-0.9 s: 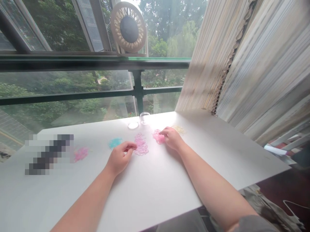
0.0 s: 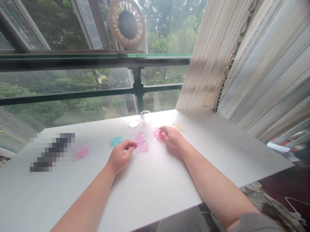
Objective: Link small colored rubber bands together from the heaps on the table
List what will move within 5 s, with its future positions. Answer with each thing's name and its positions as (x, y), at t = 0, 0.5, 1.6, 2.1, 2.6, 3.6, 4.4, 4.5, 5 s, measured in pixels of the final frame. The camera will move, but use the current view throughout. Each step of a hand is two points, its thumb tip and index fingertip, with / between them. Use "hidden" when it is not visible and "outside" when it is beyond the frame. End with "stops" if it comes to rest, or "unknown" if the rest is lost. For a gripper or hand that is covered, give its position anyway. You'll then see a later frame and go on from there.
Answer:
left hand: (134, 147)/(136, 146) (134, 147)/(136, 146) (134, 148)/(137, 147) (134, 148)/(137, 147) (134, 148)/(137, 147) (131, 147)/(134, 145) (92, 153)/(93, 150) (93, 151)/(95, 150) (89, 144)/(91, 144)
right hand: (167, 136)/(159, 131) (168, 134)/(160, 127) (168, 133)/(162, 127) (169, 134)/(162, 126) (167, 134)/(160, 124) (153, 158)/(159, 161) stops

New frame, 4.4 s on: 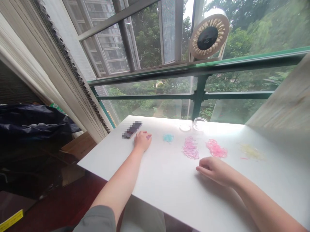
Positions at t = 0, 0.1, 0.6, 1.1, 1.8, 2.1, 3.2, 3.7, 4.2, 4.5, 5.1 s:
small pink rubber bands: hidden hidden hidden (183, 135) (196, 156) (195, 157) (195, 155) stops
left hand: (150, 138)/(151, 136) (151, 137)/(152, 137) (150, 131)/(151, 132) (183, 136)/(182, 135) (194, 156)/(193, 155) (193, 158)/(193, 156) (192, 155)/(193, 156) stops
right hand: (198, 168)/(208, 175) (198, 167)/(208, 175) (200, 167)/(207, 174) (201, 166)/(200, 169) (201, 162)/(198, 159) (200, 160)/(198, 161) (246, 155)/(244, 157) (226, 146)/(222, 146) unknown

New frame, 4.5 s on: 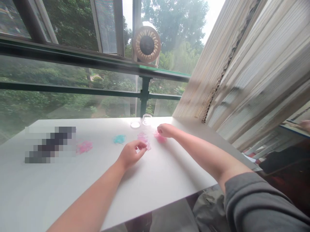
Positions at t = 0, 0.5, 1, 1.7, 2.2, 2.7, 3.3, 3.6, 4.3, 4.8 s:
right hand: (163, 133)/(160, 135) (164, 135)/(161, 137) (168, 133)/(160, 135) (168, 129)/(159, 127) (157, 136)/(153, 131) (151, 149)/(148, 147) (176, 134)/(174, 135) (184, 133)/(181, 133) (181, 131)/(177, 132) (184, 133)/(176, 129)

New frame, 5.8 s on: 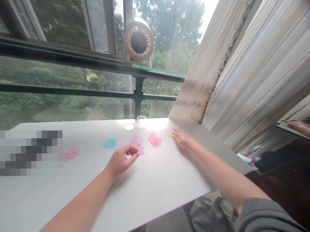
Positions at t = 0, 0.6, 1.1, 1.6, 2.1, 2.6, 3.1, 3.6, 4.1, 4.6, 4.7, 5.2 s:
small pink rubber bands: (139, 153) (139, 153) (139, 153) (139, 153) (139, 153) (139, 153) (96, 141) hidden hidden hidden hidden hidden
left hand: (138, 154)/(138, 153) (138, 154)/(138, 153) (138, 154)/(138, 153) (138, 154)/(138, 153) (138, 154)/(138, 154) (138, 154)/(138, 153) (94, 140)/(97, 140) (61, 147)/(68, 144) (78, 157)/(78, 154) (73, 158)/(72, 154) (76, 157)/(72, 154) (77, 152)/(77, 151)
right hand: (175, 138)/(171, 133) (176, 133)/(175, 134) (173, 130)/(175, 132) (169, 137)/(168, 137) (172, 136)/(170, 137) (173, 129)/(169, 131) (141, 158)/(149, 160) (133, 179)/(145, 176) stops

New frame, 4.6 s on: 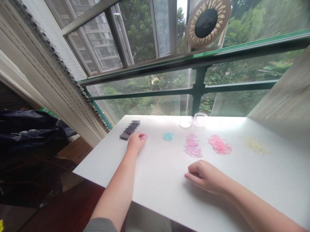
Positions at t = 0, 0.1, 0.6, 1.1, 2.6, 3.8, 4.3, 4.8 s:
left hand: (145, 139)/(144, 136) (146, 139)/(145, 137) (147, 136)/(147, 135) (184, 155)/(186, 153) (171, 140)/(171, 140) (166, 134)/(168, 134) (166, 135)/(168, 135) (159, 131)/(164, 130)
right hand: (188, 175)/(201, 179) (188, 175)/(201, 179) (188, 174)/(200, 179) (191, 160)/(189, 156) (193, 158)/(193, 160) (192, 160)/(193, 163) stops

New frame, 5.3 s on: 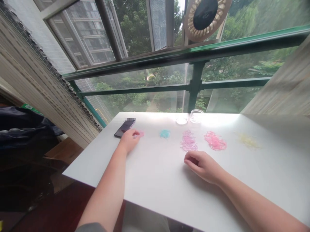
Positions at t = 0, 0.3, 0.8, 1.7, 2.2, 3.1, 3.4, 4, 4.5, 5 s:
small pink rubber band: hidden hidden hidden (156, 133) (188, 146) stops
left hand: (139, 136)/(139, 135) (142, 138)/(142, 137) (142, 137)/(142, 138) (156, 136)/(157, 136) (187, 146)/(187, 145) (188, 152)/(189, 147) (187, 152)/(187, 152) (184, 149)/(185, 151) stops
right hand: (187, 162)/(189, 166) (187, 161)/(188, 166) (187, 161)/(189, 166) (186, 160)/(187, 164) (191, 150)/(190, 150) (192, 152)/(192, 153) stops

